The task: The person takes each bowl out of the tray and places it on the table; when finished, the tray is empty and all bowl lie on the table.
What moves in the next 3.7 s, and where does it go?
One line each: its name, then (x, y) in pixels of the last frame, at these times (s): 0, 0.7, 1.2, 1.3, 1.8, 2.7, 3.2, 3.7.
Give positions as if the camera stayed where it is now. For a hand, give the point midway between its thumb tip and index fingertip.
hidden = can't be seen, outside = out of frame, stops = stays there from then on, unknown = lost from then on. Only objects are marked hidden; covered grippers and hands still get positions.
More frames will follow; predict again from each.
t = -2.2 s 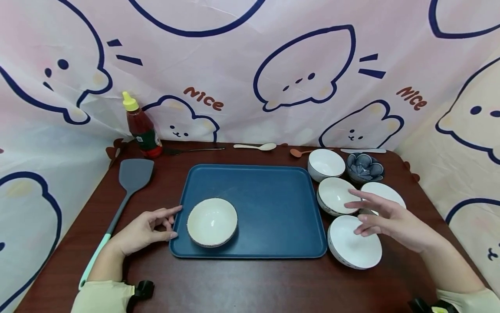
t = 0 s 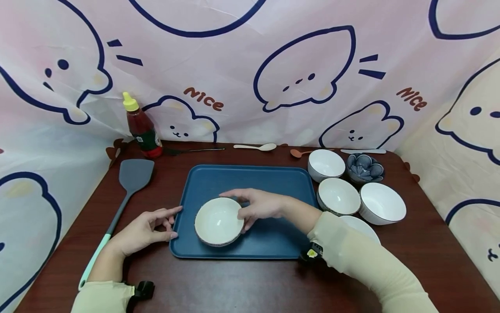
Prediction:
cream ceramic bowl with a brown rim: (219, 222) (264, 211) (306, 206) (318, 207) (369, 211) (414, 237) (411, 245) hidden
right hand: (223, 207) (267, 195) (311, 192) (322, 192) (372, 197) (414, 223) (410, 230) unknown

